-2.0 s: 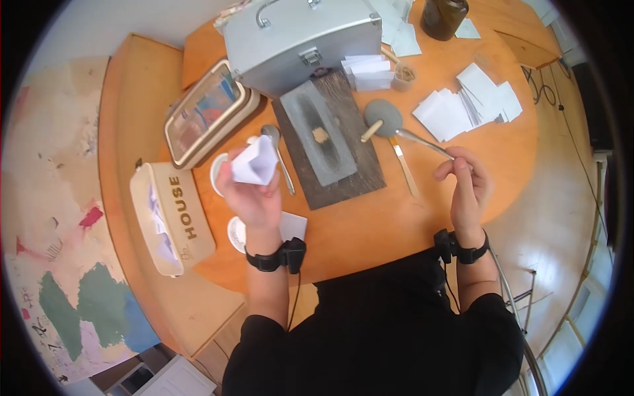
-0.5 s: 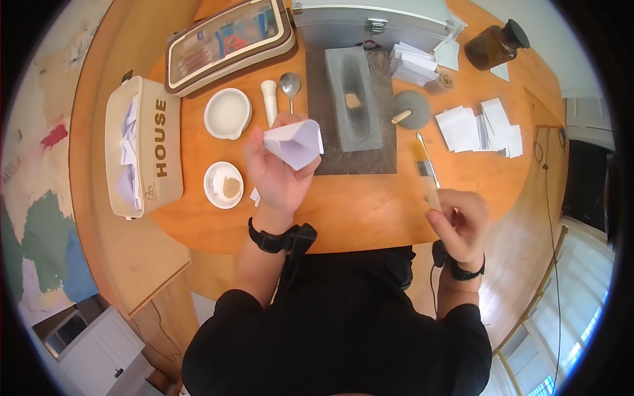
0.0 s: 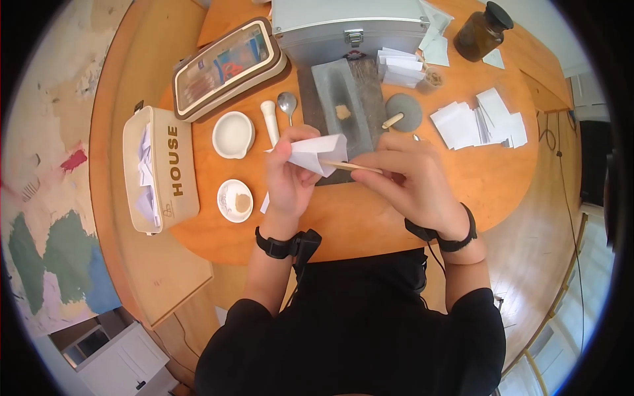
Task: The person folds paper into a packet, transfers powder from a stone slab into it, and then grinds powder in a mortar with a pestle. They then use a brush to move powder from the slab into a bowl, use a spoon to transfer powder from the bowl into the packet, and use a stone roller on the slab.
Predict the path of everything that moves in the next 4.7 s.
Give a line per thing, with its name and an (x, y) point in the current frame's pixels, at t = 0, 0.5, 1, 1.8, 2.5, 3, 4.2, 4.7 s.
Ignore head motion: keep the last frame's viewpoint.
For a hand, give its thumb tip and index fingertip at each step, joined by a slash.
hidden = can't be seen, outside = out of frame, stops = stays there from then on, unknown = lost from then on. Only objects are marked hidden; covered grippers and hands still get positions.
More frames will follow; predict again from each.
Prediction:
white paper packet: (318, 154) (339, 125) (343, 121) (335, 116) (291, 145) (365, 209) (362, 210) (362, 214)
wooden-handled brush: (352, 166) (366, 136) (370, 136) (380, 149) (387, 195) (374, 194) stops
left hand: (273, 139)/(309, 136) (344, 125)/(335, 113) (348, 118)/(337, 108) (345, 116)/(336, 106) (238, 125)/(294, 129) (322, 195)/(361, 200) (354, 204)/(350, 201) (346, 210)/(346, 208)
right hand: (363, 174)/(360, 165) (374, 143)/(371, 140) (381, 143)/(379, 142) (399, 169)/(399, 169) (419, 200)/(421, 199) (369, 216)/(375, 206) (368, 202)/(368, 199) (370, 205)/(374, 199)

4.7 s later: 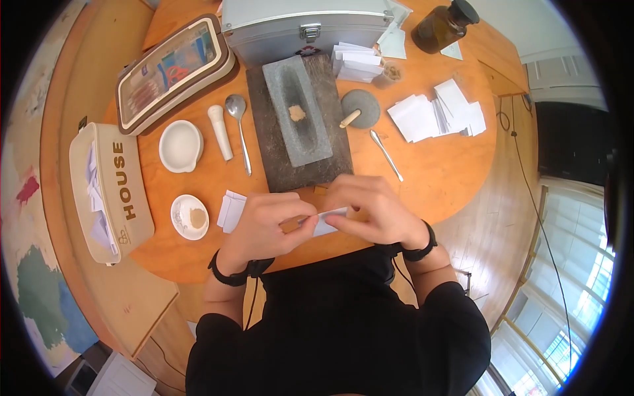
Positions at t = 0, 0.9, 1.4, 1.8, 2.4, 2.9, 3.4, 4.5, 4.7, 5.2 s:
white paper packet: (328, 222) (331, 233) (338, 222) (421, 134) (389, 108) stops
white paper packet: (233, 211) (233, 211) (233, 211) (233, 211) (233, 211) (233, 211) (217, 218) (236, 227) (236, 224) (239, 219)
left hand: (310, 220)/(311, 217) (318, 227)/(312, 227) (319, 224)/(317, 222) (247, 216)/(245, 219) (216, 222)/(207, 213) (221, 215)/(213, 213) (206, 213)/(203, 219) (225, 190)/(240, 200) (234, 195)/(244, 206) (248, 235)/(257, 201)
right hand: (336, 212)/(340, 206) (345, 227)/(353, 225) (352, 219)/(356, 216) (433, 127)/(436, 136) (392, 159)/(389, 151) (262, 253)/(240, 226) (256, 237)/(232, 225) (254, 215)/(244, 208) (254, 215)/(249, 209) (255, 217)/(260, 210)

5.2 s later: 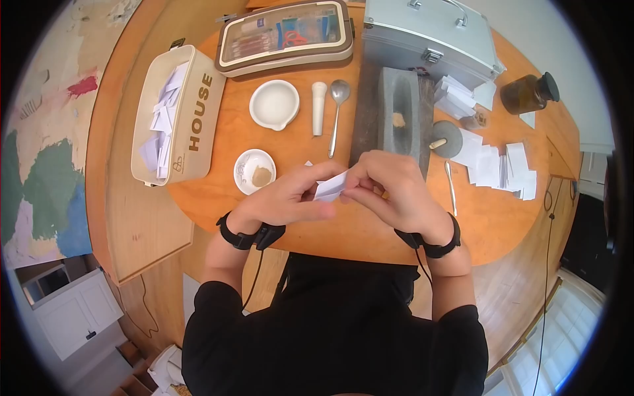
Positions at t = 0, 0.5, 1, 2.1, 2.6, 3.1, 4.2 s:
white paper packet: (331, 187) (329, 198) (333, 190) (338, 173) (336, 170) (339, 184) (379, 163)
slim metal spatula: (451, 188) (451, 188) (451, 188) (451, 187) (456, 217) (374, 202) hidden
left hand: (338, 204)/(351, 179) (340, 227)/(345, 183) (348, 223)/(355, 173) (306, 151)/(337, 167) (311, 138)/(345, 166) (321, 145)/(346, 175) (355, 134)/(365, 150)
right hand: (350, 190)/(359, 186) (355, 206)/(343, 191) (351, 200)/(346, 190) (458, 206)/(460, 205) (470, 231)/(473, 227) (409, 244)/(404, 219) (410, 196)/(410, 183)

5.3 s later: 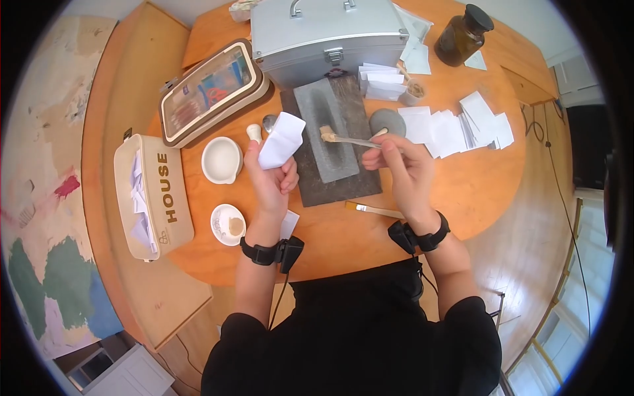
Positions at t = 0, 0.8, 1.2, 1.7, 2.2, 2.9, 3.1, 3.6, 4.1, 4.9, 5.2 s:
white paper packet: (281, 141) (294, 198) (306, 196) (322, 184) (298, 162) (298, 140) (308, 128) (312, 125) (314, 126) (263, 158) (259, 162)
slim metal spatula: (357, 142) (324, 208) (335, 194) (346, 179) (345, 160) (371, 144) (365, 150) (347, 166) (348, 164) (422, 165) (421, 172)
left hand: (250, 139)/(287, 143) (249, 179)/(298, 178) (264, 182)/(303, 182) (295, 157)/(314, 180) (260, 146)/(298, 163) (272, 136)/(281, 141) (317, 130)/(295, 124) (325, 128)/(302, 118) (313, 125)/(298, 117) (220, 131)/(273, 142) (219, 139)/(267, 149)
right hand: (386, 143)/(372, 143) (360, 228)/(341, 211) (358, 216)/(338, 199) (362, 180)/(343, 184) (385, 154)/(365, 155) (385, 156)/(372, 147) (386, 173)/(374, 165) (390, 178)/(375, 172) (389, 177)/(376, 171) (453, 172)/(439, 167) (441, 177)/(434, 173)

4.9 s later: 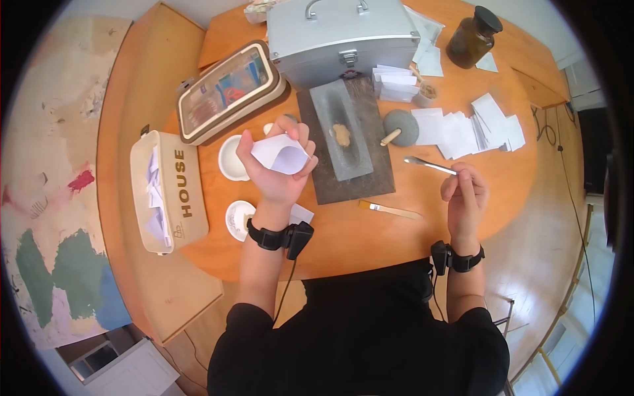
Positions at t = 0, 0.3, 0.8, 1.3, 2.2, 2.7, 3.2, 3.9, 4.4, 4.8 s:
white paper packet: (280, 154) (276, 159) (267, 169) (264, 176) (294, 153) (328, 142) (330, 142) (332, 148) (303, 135) (294, 144)
wooden-handled brush: (389, 209) (389, 209) (384, 213) (359, 147) (351, 175) (366, 159) (366, 155) (369, 160) (373, 149) (379, 163)
left hand: (239, 127)/(290, 139) (238, 135)/(284, 146) (232, 154)/(271, 158) (230, 159)/(268, 164) (254, 139)/(292, 145) (316, 133)/(315, 127) (328, 136)/(318, 132) (336, 145)/(322, 136) (305, 130)/(291, 128) (250, 125)/(294, 128)
right hand: (464, 172)/(450, 166) (453, 177)/(446, 174) (403, 218)/(403, 208) (375, 152)/(377, 150) (387, 182)/(382, 175) (366, 161)/(361, 159) (369, 157)/(362, 157) (376, 161)/(366, 161) (404, 163)/(394, 162) (411, 186)/(402, 181)

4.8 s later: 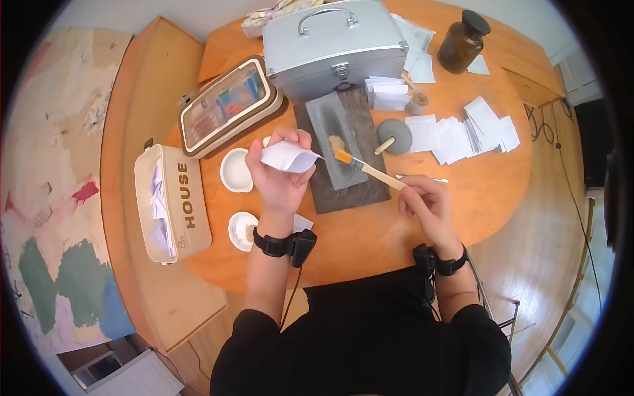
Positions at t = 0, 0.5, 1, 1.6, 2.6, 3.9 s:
white paper packet: (290, 156) (331, 161) (336, 157) (330, 157) (275, 174) (347, 220)
wooden-handled brush: (372, 171) (361, 178) (366, 174) (371, 165) (364, 224) (376, 226)
left hand: (249, 139)/(290, 141) (322, 153)/(321, 146) (344, 154)/(317, 130) (340, 153)/(310, 131) (239, 158)/(276, 149) (333, 202)/(339, 202)
right hand: (404, 192)/(396, 188) (372, 183)/(367, 177) (373, 173)/(362, 171) (381, 166)/(371, 167) (395, 224)/(393, 217) (372, 204)/(359, 199)

